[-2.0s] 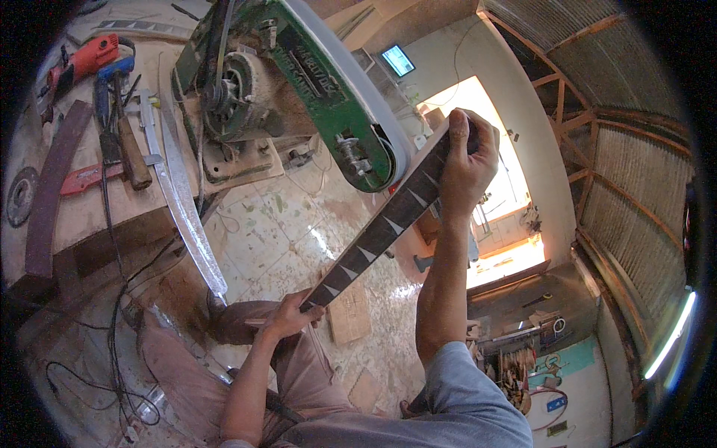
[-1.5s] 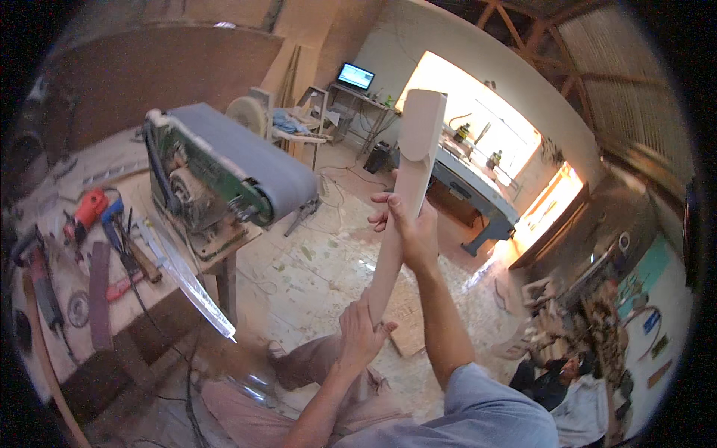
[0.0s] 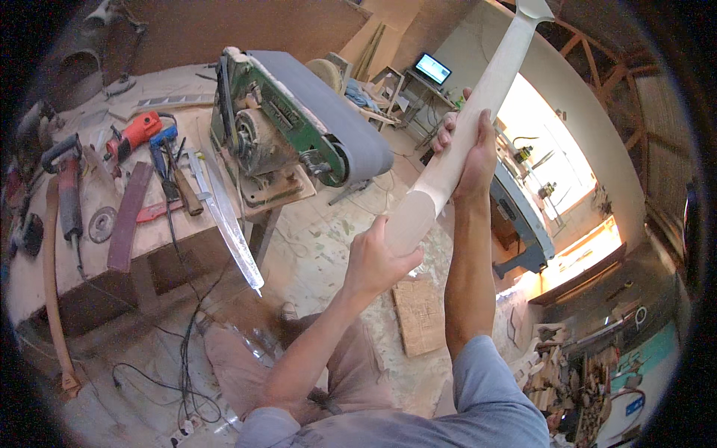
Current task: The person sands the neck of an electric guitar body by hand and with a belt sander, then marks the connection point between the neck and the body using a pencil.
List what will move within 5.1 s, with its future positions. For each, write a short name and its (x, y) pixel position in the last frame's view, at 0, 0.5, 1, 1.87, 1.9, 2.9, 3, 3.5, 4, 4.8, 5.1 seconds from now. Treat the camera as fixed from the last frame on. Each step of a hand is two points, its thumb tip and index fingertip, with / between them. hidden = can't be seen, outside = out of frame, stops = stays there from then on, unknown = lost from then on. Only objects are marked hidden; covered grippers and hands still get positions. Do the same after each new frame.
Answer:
pale wooden guitar neck with dark inlaid fretboard: (479, 110) (435, 86) (425, 82) (416, 83) (415, 83) (400, 84) (398, 84) (395, 87) (395, 89) (403, 83) (447, 97)
left hand: (421, 251)/(393, 225) (408, 228)/(383, 210) (408, 227)/(386, 209) (409, 230)/(396, 212) (409, 230)/(396, 212) (408, 230)/(404, 224) (406, 230)/(403, 224) (403, 232)/(405, 228) (402, 231)/(409, 227) (397, 225)/(417, 225) (425, 240)/(398, 225)
right hand: (489, 113)/(464, 93) (443, 77)/(423, 67) (432, 70)/(413, 81) (420, 69)/(403, 85) (420, 69)/(404, 85) (404, 67)/(396, 86) (402, 67)/(395, 87) (400, 69)/(393, 88) (400, 70)/(394, 88) (400, 78)/(413, 77) (462, 87)/(434, 94)

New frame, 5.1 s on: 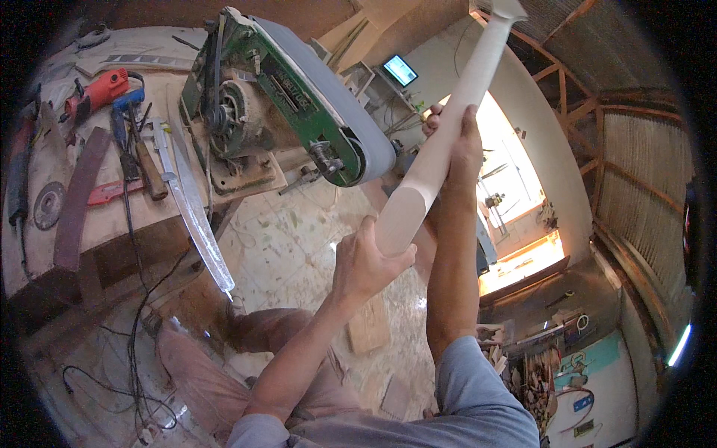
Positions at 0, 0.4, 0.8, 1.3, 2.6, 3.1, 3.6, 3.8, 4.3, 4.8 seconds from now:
pale wooden guitar neck with dark inlaid fretboard: (457, 114) (463, 107) (452, 99) (440, 100) (416, 102) (415, 101) (413, 92) (418, 91) (415, 96) (446, 228)
left hand: (412, 248)/(384, 230) (406, 240)/(377, 214) (403, 233)/(377, 212) (404, 234)/(380, 215) (393, 235)/(392, 235) (377, 227)/(392, 239) (407, 234)/(396, 230) (412, 234)/(396, 227) (379, 221)/(393, 240) (394, 290)/(384, 253)
right hand: (472, 107)/(441, 106) (482, 96)/(456, 92) (470, 88)/(443, 86) (458, 83)/(431, 87) (421, 78)/(408, 89) (412, 83)/(434, 79) (418, 75)/(405, 83) (424, 75)/(408, 81) (405, 84)/(427, 77) (446, 212)/(434, 216)

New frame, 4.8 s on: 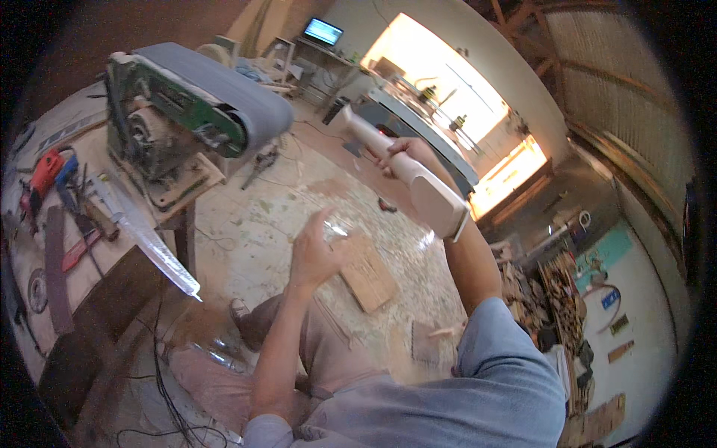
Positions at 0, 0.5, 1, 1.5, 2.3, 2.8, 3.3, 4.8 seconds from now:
pale wooden guitar neck with dark inlaid fretboard: (398, 162) (337, 256) (302, 210) (286, 206) (284, 204) (283, 198) (284, 197) (296, 196)
left hand: (357, 241)/(337, 207) (314, 269)/(309, 262) (292, 250)/(280, 241) (282, 248)/(271, 237) (283, 245)/(271, 233) (279, 234)/(271, 227) (283, 229)/(277, 221) (301, 242)/(305, 235)
right hand: (391, 147)/(382, 155) (399, 190)/(364, 188) (378, 109)/(370, 78) (349, 97)/(343, 68) (341, 92)/(340, 65) (334, 84)/(341, 61) (328, 82)/(340, 55) (307, 81)/(337, 63)

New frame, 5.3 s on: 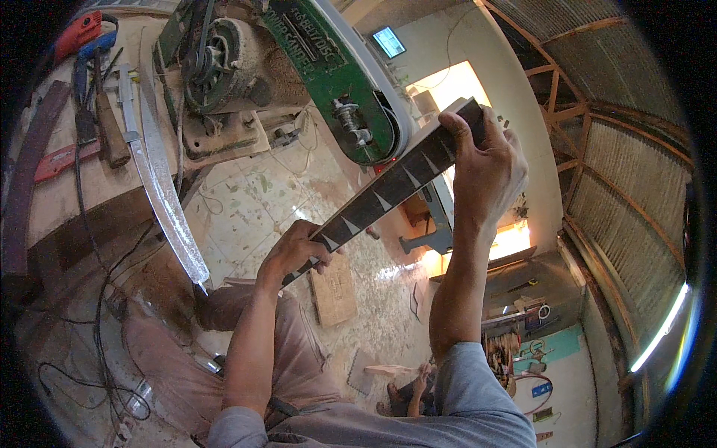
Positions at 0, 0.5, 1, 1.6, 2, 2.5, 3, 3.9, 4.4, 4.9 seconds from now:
pale wooden guitar neck with dark inlaid fretboard: (357, 215) (357, 214) (397, 231) (462, 243) (506, 251) (525, 151) (485, 94) (475, 85) (469, 81) (466, 77)
left hand: (326, 256)/(336, 250) (322, 257)/(333, 251) (375, 264)/(359, 244) (460, 233)/(523, 213) (417, 265)/(415, 242) (420, 242)/(395, 209) (402, 216)/(373, 191) (406, 218)/(375, 196) (408, 219)/(376, 200) (404, 220)/(378, 205)
right hand: (446, 115)/(475, 115) (445, 117)/(472, 114) (430, 217)/(432, 197) (453, 269)/(446, 257) (529, 246)/(534, 241) (537, 154)/(520, 117) (502, 84)/(477, 64) (489, 74)/(461, 60) (484, 69)/(450, 71) (483, 64)/(444, 76)

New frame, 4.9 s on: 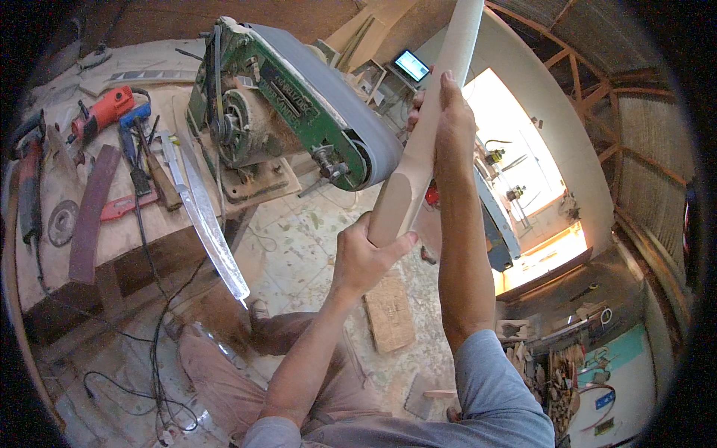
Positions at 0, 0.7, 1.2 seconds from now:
pale wooden guitar neck with dark inlaid fretboard: (439, 92) (426, 91) (422, 92)
right hand: (450, 73)/(423, 96) (438, 71)/(415, 88) (435, 72)/(408, 93)

